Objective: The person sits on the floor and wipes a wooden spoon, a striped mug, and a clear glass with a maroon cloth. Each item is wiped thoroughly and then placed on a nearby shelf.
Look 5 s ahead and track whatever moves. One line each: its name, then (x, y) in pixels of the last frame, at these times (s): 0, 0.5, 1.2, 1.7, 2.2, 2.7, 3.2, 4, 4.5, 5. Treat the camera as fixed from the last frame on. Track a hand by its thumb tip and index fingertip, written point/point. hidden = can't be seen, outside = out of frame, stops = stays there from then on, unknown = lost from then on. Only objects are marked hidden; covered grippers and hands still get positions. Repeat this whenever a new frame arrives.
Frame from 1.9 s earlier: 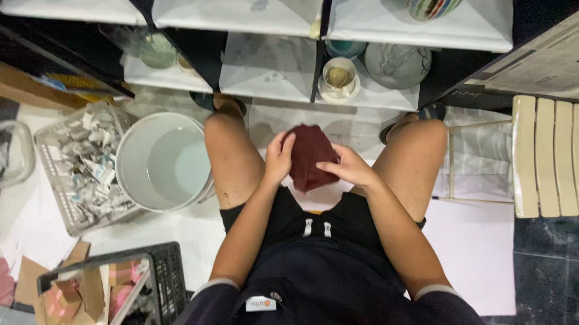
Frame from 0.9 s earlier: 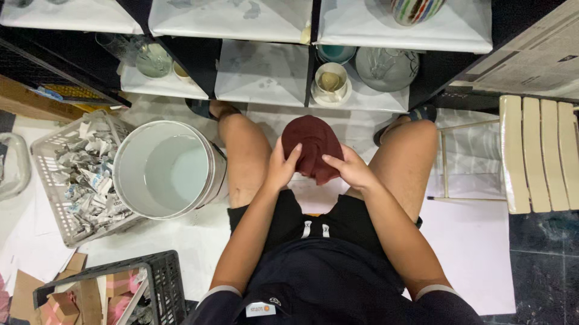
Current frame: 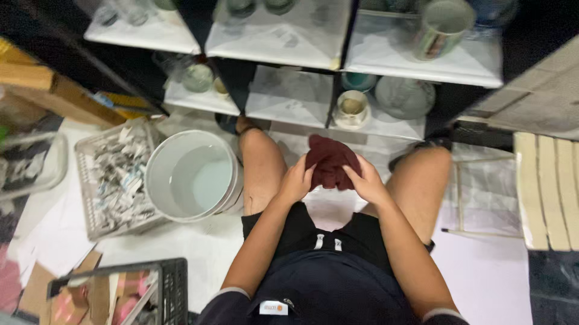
maroon cloth: (332, 163) (333, 171) (323, 167) (318, 161) (339, 178) (336, 167) (327, 163) (334, 177) (332, 167) (330, 174)
left hand: (313, 165)/(313, 154) (320, 165)/(320, 156) (321, 169)/(315, 157) (304, 155)/(303, 145) (327, 174)/(322, 163) (323, 171)/(325, 160) (311, 157)/(313, 155) (326, 173)/(324, 168) (321, 170)/(319, 156) (317, 161)/(318, 160)
right hand: (344, 168)/(343, 156) (341, 166)/(343, 160) (330, 173)/(330, 161) (331, 162)/(332, 152) (351, 162)/(351, 158) (340, 169)/(343, 154) (347, 159)/(351, 153) (336, 175)/(346, 170) (335, 172)/(338, 161) (338, 169)/(337, 160)

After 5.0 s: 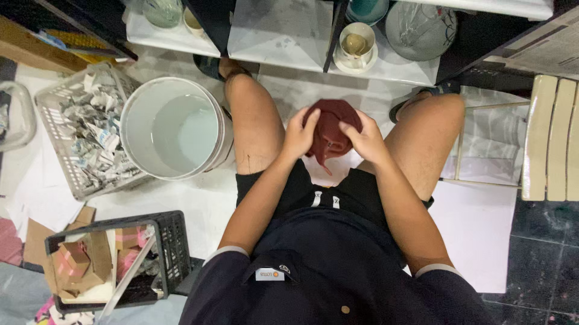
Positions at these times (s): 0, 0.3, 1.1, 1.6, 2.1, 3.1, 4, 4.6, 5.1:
maroon cloth: (332, 129) (340, 127) (331, 132) (331, 133) (347, 124) (330, 136) (333, 127) (326, 131) (317, 140)
small blue-and-white patterned dish: hidden (337, 137) (330, 139) (328, 143) (334, 138) (304, 54) (308, 25) stops
tall clear glass: outside outside outside outside outside outside outside outside (206, 4)
left hand: (318, 115)/(319, 112) (328, 127)/(331, 118) (325, 135)/(323, 120) (325, 113)/(321, 117) (297, 114)/(297, 117) (304, 53)/(296, 61) outside outside (226, 50)/(183, 9)
right hand: (342, 125)/(341, 114) (341, 130)/(349, 119) (344, 126)/(344, 118) (338, 121)/(338, 118) (370, 109)/(347, 112) (348, 125)/(328, 135) (354, 121)/(331, 125) (340, 123)/(320, 124) (337, 127)/(322, 136)

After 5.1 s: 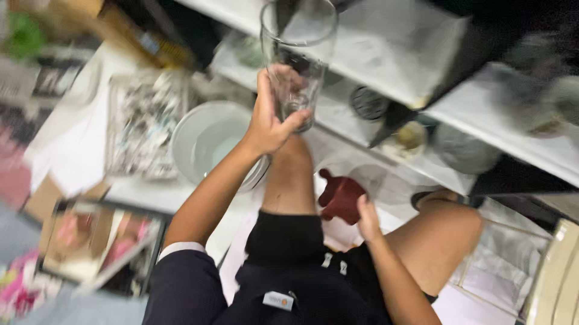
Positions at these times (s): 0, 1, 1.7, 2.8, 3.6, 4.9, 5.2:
maroon cloth: (341, 198) (352, 187) (440, 211) (362, 223) (345, 207) (327, 202) (327, 202)
tall clear glass: (297, 63) (215, 159) (367, 187) (356, 214) (339, 192) hidden hidden
left hand: (305, 112)/(285, 72) (199, 160)/(223, 153) (350, 200)/(354, 167) (351, 189)/(362, 176) (335, 167)/(342, 160) (341, 174)/(360, 177) (335, 171)/(354, 174)
right hand: (363, 194)/(346, 195) (384, 189)/(364, 175) (449, 209)/(437, 192) (346, 221)/(350, 198) (329, 212)/(334, 187) (332, 251)/(334, 189) (332, 214)/(336, 176)

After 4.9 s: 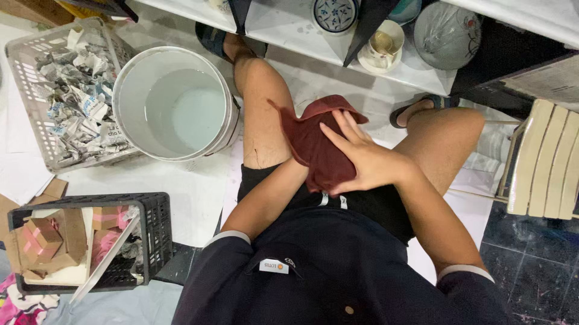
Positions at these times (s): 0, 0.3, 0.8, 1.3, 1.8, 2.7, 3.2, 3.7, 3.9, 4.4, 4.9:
maroon cloth: (322, 143) (323, 142) (318, 142) (331, 144) (347, 166) (343, 161) (362, 164) (348, 162) (351, 167) (392, 171) (340, 137)
tall clear glass: hidden hidden (314, 99) (314, 103) (338, 135) (328, 139) (346, 131) (330, 131) (327, 131) (310, 124) (318, 144)
left hand: (324, 111)/(344, 110) (315, 109)/(335, 108) (299, 97)/(329, 101) (287, 91)/(320, 92) (328, 106)/(344, 100) (318, 111)/(331, 111) (333, 111)/(352, 107) (325, 115)/(333, 105) (322, 117)/(327, 104) (273, 102)/(313, 93) (315, 118)/(342, 113)
right hand: (339, 192)/(327, 127) (330, 154)/(327, 111) (344, 183)/(350, 149) (329, 179)/(338, 174) (324, 186)/(327, 162) (323, 173)/(321, 151) (331, 169)/(336, 143) (323, 175)/(329, 145) (332, 172)/(333, 141) (424, 163)/(401, 146) (322, 166)/(341, 168)

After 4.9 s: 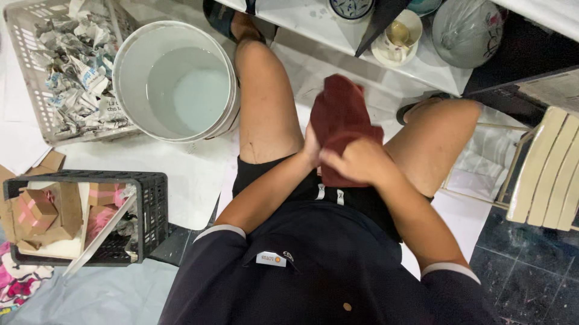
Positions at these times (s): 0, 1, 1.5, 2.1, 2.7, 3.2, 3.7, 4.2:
maroon cloth: (344, 126) (354, 122) (355, 130) (367, 170) (347, 160) (343, 161) (343, 161) (352, 161)
tall clear glass: (321, 132) (333, 166) (325, 120) (307, 112) (334, 123) (336, 121) (336, 126) (339, 123)
left hand: (319, 105)/(348, 101) (330, 113)/(351, 114) (304, 84)/(341, 91) (277, 88)/(316, 87) (313, 96)/(339, 95) (325, 100)/(342, 89) (321, 102)/(340, 97) (332, 100)/(346, 97)
right hand: (323, 155)/(343, 159) (328, 138)/(344, 133) (342, 160)/(341, 135) (350, 188)/(341, 160) (324, 165)/(330, 145) (315, 168)/(329, 126) (324, 169)/(326, 137) (320, 184)/(336, 129)

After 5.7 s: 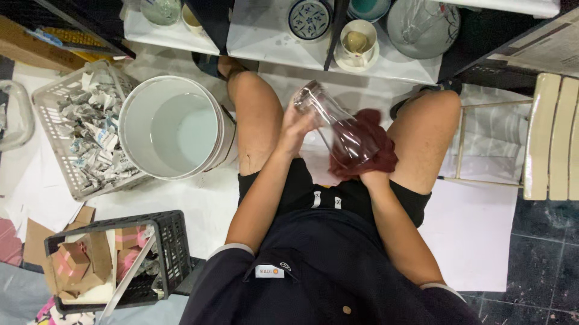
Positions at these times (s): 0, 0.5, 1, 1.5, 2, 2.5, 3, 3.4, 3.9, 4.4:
maroon cloth: (364, 147) (357, 145) (361, 140) (327, 171) (351, 152) (333, 168) (354, 157) (337, 171) (361, 165) (367, 165)
tall clear glass: (335, 125) (316, 132) (315, 130) (313, 129) (308, 133) (314, 133) (312, 135) (320, 137) (320, 141) (336, 126)
left hand: (311, 112)/(309, 88) (303, 115)/(305, 93) (296, 105)/(313, 103) (295, 111)/(308, 90) (290, 101)/(311, 101) (288, 111)/(307, 94) (297, 102)/(312, 91) (294, 118)/(311, 94) (304, 118)/(318, 108) (314, 114)/(303, 93)
right hand: (345, 142)/(351, 121) (334, 142)/(341, 120) (338, 138)/(347, 124) (325, 146)/(317, 140) (328, 142)/(331, 120) (325, 151)/(318, 145) (330, 161)/(329, 131) (325, 167)/(323, 147) (332, 160)/(337, 132) (340, 150)/(348, 127)

